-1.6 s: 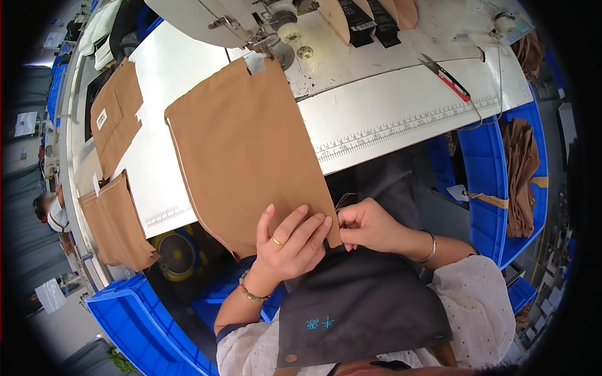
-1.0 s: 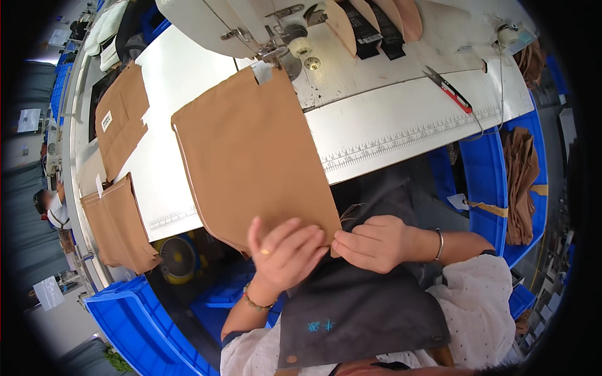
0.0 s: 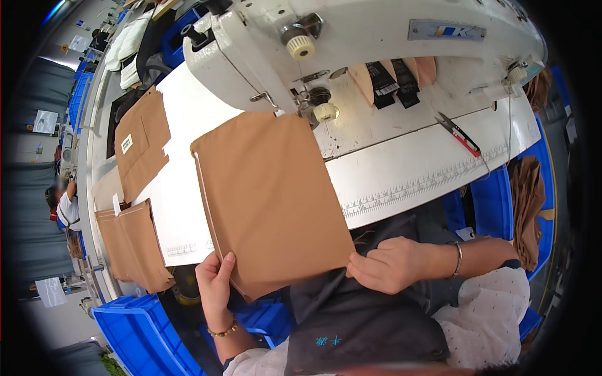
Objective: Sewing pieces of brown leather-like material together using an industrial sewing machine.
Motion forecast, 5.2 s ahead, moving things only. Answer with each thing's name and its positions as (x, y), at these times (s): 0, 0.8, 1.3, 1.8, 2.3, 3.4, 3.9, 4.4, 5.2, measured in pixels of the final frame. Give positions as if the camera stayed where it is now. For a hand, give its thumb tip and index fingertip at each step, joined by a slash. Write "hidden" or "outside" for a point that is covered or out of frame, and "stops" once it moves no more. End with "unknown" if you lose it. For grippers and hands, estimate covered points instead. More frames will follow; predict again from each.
brown fabric pouch with white label: (270, 202) (261, 176) (256, 163) (245, 152) (227, 138) (208, 111) (222, 189) (246, 197) (258, 193)
left hand: (229, 253)/(235, 251) (217, 203)/(213, 217) (213, 176)/(201, 193) (209, 152)/(199, 167) (283, 153)/(289, 137) (259, 128)/(266, 117) (278, 159)/(265, 147) (293, 144)/(287, 142) (295, 125)/(280, 124)
right hand: (354, 271)/(360, 262) (346, 220)/(349, 217) (333, 186)/(338, 183) (322, 155)/(325, 154) (326, 150)/(321, 145) (329, 146)/(336, 143) (327, 211)/(305, 188) (326, 186)/(314, 177) (327, 175)/(327, 169)

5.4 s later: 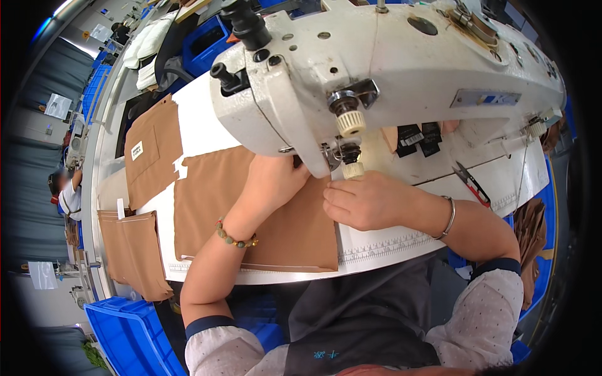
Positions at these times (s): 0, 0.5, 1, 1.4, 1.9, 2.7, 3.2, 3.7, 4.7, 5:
brown fabric pouch with white label: (268, 223) (271, 220) (254, 201) (255, 213) (256, 211) (255, 206) (244, 196) (230, 177) (226, 164) (227, 163)
left hand: (314, 158)/(300, 149) (311, 159)/(301, 147) (331, 265)/(323, 235) (314, 261)/(318, 258) (316, 263)/(319, 253) (321, 251)/(325, 231) (320, 220)/(319, 191) (310, 183)/(303, 162) (300, 196)/(320, 184) (298, 198)/(320, 184)
right hand: (340, 211)/(342, 207) (342, 206)/(345, 203) (341, 260)/(343, 255) (348, 266)/(340, 258) (353, 265)/(344, 259) (355, 268)/(347, 262) (352, 250)/(360, 246) (341, 212)/(346, 209) (344, 185)/(343, 181) (348, 190)/(345, 186)

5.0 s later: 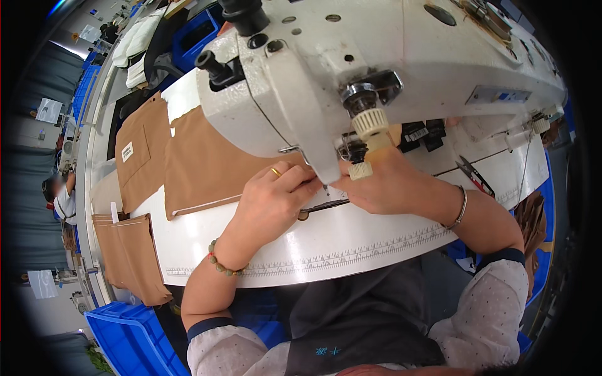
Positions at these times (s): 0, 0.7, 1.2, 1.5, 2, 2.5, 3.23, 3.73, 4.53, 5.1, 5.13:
brown fabric pouch with white label: (221, 162) (215, 156) (213, 150) (212, 144) (214, 261) (248, 258) (280, 299) (281, 304) (181, 323) (262, 214) (262, 214)
left hand: (297, 195)/(320, 181) (295, 174)/(314, 163) (290, 164)/(299, 152) (262, 177)/(249, 173) (144, 270)/(134, 287) (201, 257)/(192, 246) (266, 272)/(255, 269) (249, 266)/(253, 265) (155, 288)/(160, 289) (309, 169)/(306, 164) (309, 169)/(306, 163)
right hand: (349, 187)/(346, 182) (343, 175)/(350, 169) (343, 178)/(356, 172) (344, 177)/(352, 170) (292, 263)/(291, 188) (325, 257)/(295, 244) (296, 267)/(305, 245) (316, 273)/(321, 274) (235, 341)/(224, 332) (338, 235)/(341, 229) (339, 236)/(343, 229)

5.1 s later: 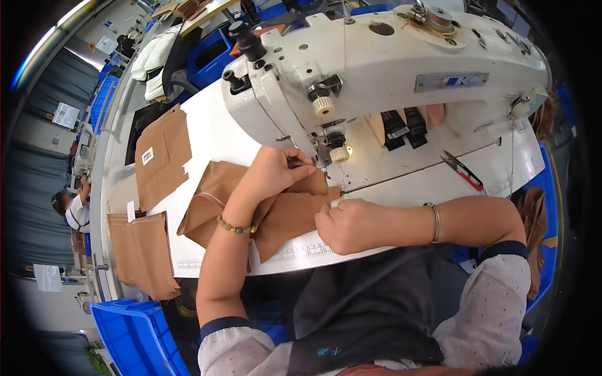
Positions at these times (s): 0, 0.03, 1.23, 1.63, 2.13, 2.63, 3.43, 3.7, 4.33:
brown fabric pouch with white label: (268, 209) (268, 209) (230, 187) (243, 182) (247, 185) (251, 187) (237, 170) (234, 167) (227, 167)
left hand: (310, 171)/(307, 166) (310, 170)/(307, 165) (294, 182)/(290, 160) (305, 185)/(306, 170) (305, 180)/(311, 161) (310, 197)/(321, 174) (299, 160)/(300, 155) (300, 160)/(299, 159) (183, 161)/(178, 164)
right hand: (336, 229)/(339, 222) (337, 229)/(340, 222) (338, 205)/(329, 192) (333, 198)/(331, 188) (334, 208)/(327, 198) (339, 215)/(332, 202) (331, 186)/(333, 180) (334, 188)/(337, 184) (334, 186)/(324, 173)

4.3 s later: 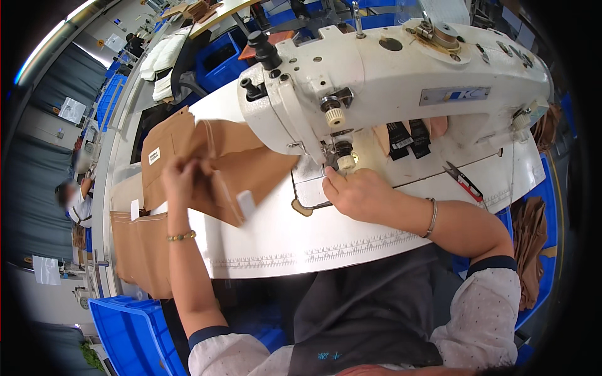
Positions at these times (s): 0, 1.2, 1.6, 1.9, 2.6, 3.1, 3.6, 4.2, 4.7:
brown fabric pouch with white label: (235, 169) (268, 209) (281, 239) (276, 241) (270, 247) (269, 249) (277, 256) (228, 248) (268, 228)
left hand: (192, 161)/(186, 164) (284, 226)/(285, 227) (255, 239)/(254, 237) (279, 254)/(266, 253) (230, 237)/(219, 245) (248, 237)/(244, 236) (263, 241)/(259, 235) (197, 240)/(197, 237) (306, 174)/(304, 171)
right hand: (340, 194)/(331, 180) (294, 219)/(295, 208) (312, 236)/(308, 230) (307, 244)/(306, 237) (323, 245)/(339, 235) (313, 240)/(321, 236) (321, 248)/(320, 243) (254, 294)/(248, 283) (332, 231)/(334, 225)

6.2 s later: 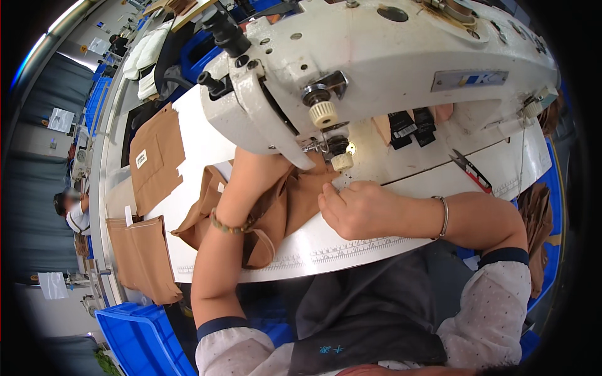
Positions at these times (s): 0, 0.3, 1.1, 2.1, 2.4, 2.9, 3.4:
brown fabric pouch with white label: (266, 209) (243, 211) (234, 194) (223, 220) (233, 230) (247, 236) (280, 232)
left hand: (300, 153)/(292, 135) (312, 194)/(314, 172) (299, 157)/(300, 151) (273, 188)/(277, 167) (162, 264)/(153, 252) (192, 226)/(183, 216) (217, 203)/(213, 191)
right hand: (338, 209)/(333, 193) (338, 210)/(330, 196) (333, 185)/(337, 180) (334, 212)/(324, 205) (316, 243)/(307, 237) (323, 273)/(317, 266) (352, 260)/(347, 261)

